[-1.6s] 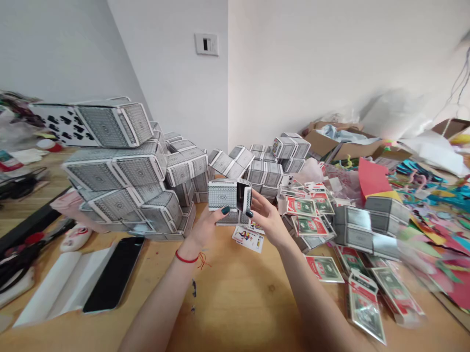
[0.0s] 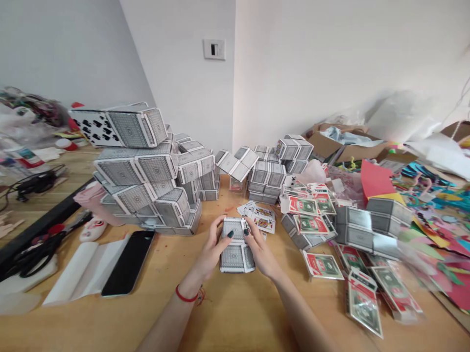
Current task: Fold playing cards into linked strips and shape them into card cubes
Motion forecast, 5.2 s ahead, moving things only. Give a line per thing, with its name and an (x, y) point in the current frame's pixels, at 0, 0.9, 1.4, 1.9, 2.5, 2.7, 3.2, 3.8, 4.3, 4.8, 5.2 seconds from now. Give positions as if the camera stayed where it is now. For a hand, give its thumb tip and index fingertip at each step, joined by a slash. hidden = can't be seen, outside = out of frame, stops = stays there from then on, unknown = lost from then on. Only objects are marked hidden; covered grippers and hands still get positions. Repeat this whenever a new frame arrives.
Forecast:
left hand: (231, 236)/(227, 218) (222, 231)/(224, 227) (219, 233)/(223, 228) (224, 242)/(227, 239) (221, 242)/(224, 240) (219, 242)/(223, 239) (218, 240)/(223, 239) (220, 240)/(225, 238) (216, 235)/(221, 233) (217, 236)/(222, 234) (219, 239)/(224, 236)
right hand: (246, 233)/(244, 220) (243, 235)/(237, 223) (243, 238)/(241, 218) (246, 241)/(245, 219) (248, 238)/(243, 226) (248, 238)/(242, 226) (246, 239)/(239, 226) (245, 238)/(238, 224) (243, 246)/(239, 229) (243, 243)/(240, 226) (246, 239)/(241, 227)

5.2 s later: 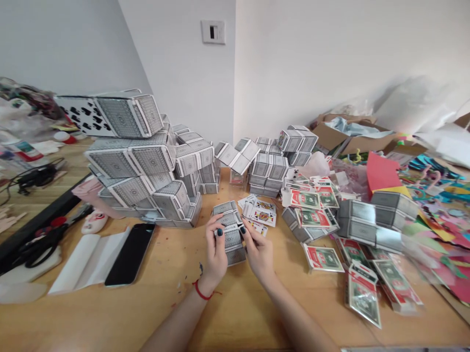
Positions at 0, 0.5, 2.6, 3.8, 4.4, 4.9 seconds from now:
linked playing-card cubes: (231, 233) (230, 231) (244, 221) (255, 226) (260, 227) (261, 227)
right hand: (245, 233)/(241, 221) (244, 232)/(240, 221) (260, 226)/(263, 218) (264, 224)/(256, 216) (269, 225)/(262, 211) (268, 225)/(263, 211)

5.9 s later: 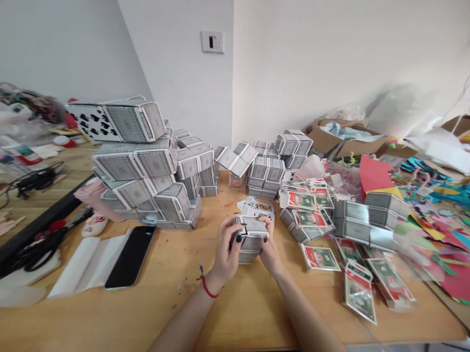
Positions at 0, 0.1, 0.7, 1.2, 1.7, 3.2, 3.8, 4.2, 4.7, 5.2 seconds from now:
linked playing-card cubes: (250, 238) (251, 238) (250, 239) (249, 239) (248, 233) (251, 252) (254, 252) (254, 250) (255, 250) (259, 247)
left hand: (239, 239)/(242, 229) (240, 239)/(244, 232) (242, 242)/(244, 233) (245, 241)/(241, 220) (248, 246)/(239, 217) (237, 230)/(237, 214) (240, 233)/(239, 215) (240, 234)/(239, 218) (238, 233)/(236, 215) (241, 238)/(239, 216)
right hand: (261, 236)/(260, 219) (262, 233)/(258, 218) (259, 234)/(259, 215) (260, 234)/(260, 216) (257, 241)/(256, 214) (255, 229)/(256, 210) (257, 229)/(259, 208) (260, 226)/(256, 210) (260, 225)/(254, 212) (261, 224)/(254, 218)

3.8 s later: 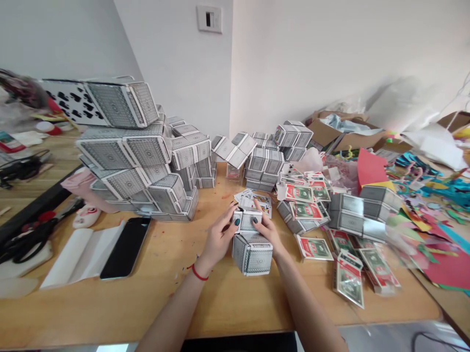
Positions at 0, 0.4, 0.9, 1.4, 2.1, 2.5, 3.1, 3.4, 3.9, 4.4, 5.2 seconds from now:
linked playing-card cubes: (251, 243) (251, 242) (252, 241) (256, 239) (257, 242) (251, 239) (244, 230) (242, 225) (240, 224) (238, 219) (237, 214)
left hand: (237, 225)/(236, 207) (237, 226)/(236, 211) (235, 225)/(233, 208) (239, 230)/(237, 208) (240, 230)/(239, 209) (238, 230)/(237, 209) (241, 235)/(244, 217) (239, 234)/(242, 218) (236, 233)/(241, 220) (232, 228)/(233, 217) (230, 227)/(236, 223)
right hand: (254, 221)/(256, 201) (257, 218)/(253, 202) (257, 217)/(251, 204) (259, 217)/(251, 211) (260, 216)/(253, 213) (257, 218)/(252, 205) (247, 225)/(248, 203) (244, 222)/(244, 205) (243, 222)/(243, 206) (240, 224)/(244, 199) (240, 223)/(242, 196)

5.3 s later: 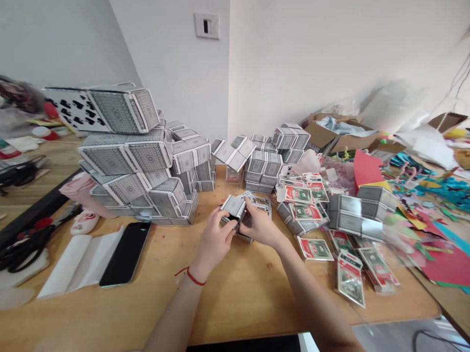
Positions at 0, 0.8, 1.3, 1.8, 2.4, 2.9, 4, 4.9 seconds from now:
left hand: (231, 229)/(238, 225) (232, 228)/(237, 220) (231, 227)/(236, 220) (231, 228)/(235, 221) (234, 228)/(238, 226) (234, 229)/(236, 220) (227, 226)/(232, 213) (228, 225)/(233, 214)
right hand: (241, 226)/(242, 199) (239, 224)/(239, 197) (240, 223)/(241, 195) (239, 223)/(241, 195) (241, 225)/(237, 202) (239, 218)/(240, 197) (242, 227)/(238, 208) (243, 225)/(238, 208)

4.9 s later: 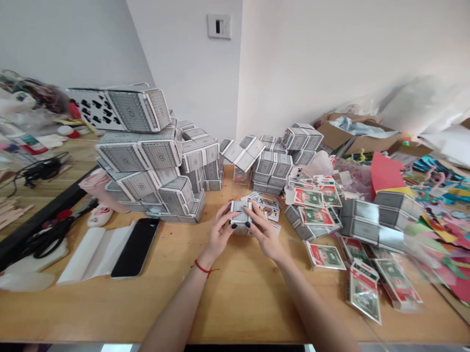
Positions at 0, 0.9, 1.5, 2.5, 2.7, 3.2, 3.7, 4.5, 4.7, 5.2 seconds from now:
linked playing-card cubes: (240, 217) (240, 218) (246, 216) (244, 218) (243, 219) (242, 220) (241, 217) (242, 234) (241, 235) (243, 240)
left hand: (235, 225)/(240, 215) (236, 227)/(238, 214) (235, 229)/(232, 211) (243, 231)/(221, 202) (244, 234)/(222, 203) (240, 232)/(217, 202) (235, 221)/(213, 203) (238, 223)/(226, 202) (234, 220)/(227, 203) (232, 219)/(238, 216)
right hand: (250, 226)/(245, 209) (250, 226)/(246, 208) (257, 232)/(263, 199) (259, 223)/(264, 202) (255, 229)/(264, 203) (254, 227)/(264, 204) (249, 228)/(262, 205) (254, 223)/(246, 215) (248, 235)/(244, 216) (245, 237)/(245, 227)

